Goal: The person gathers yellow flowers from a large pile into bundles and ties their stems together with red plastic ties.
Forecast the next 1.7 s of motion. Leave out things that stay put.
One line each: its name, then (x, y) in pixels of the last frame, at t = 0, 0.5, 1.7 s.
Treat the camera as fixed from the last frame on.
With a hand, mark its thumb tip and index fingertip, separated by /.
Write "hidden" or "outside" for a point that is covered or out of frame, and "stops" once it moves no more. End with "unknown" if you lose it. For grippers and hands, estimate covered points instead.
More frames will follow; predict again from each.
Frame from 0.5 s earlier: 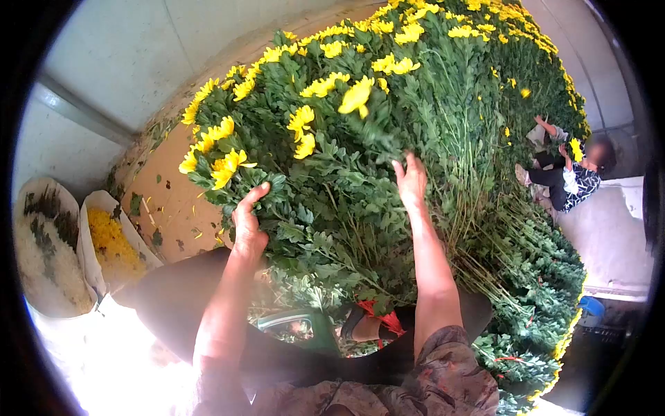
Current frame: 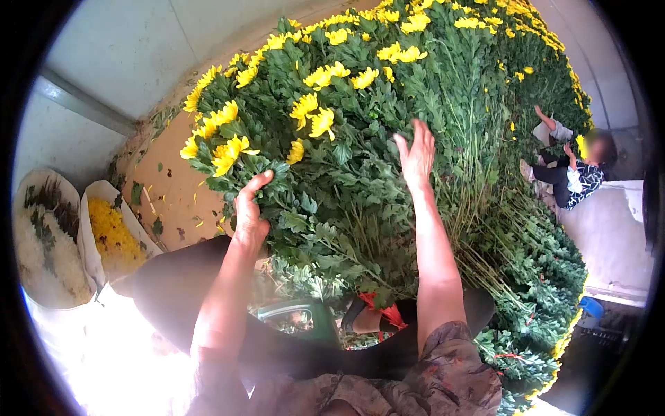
yellow chrysanthemum stem: (355, 182) (355, 182) (298, 193)
left hand: (268, 175)/(274, 174) (265, 175)/(271, 174) (285, 188)/(289, 181)
right hand: (394, 135)/(415, 120) (376, 172)/(395, 147) (303, 223)/(302, 205)

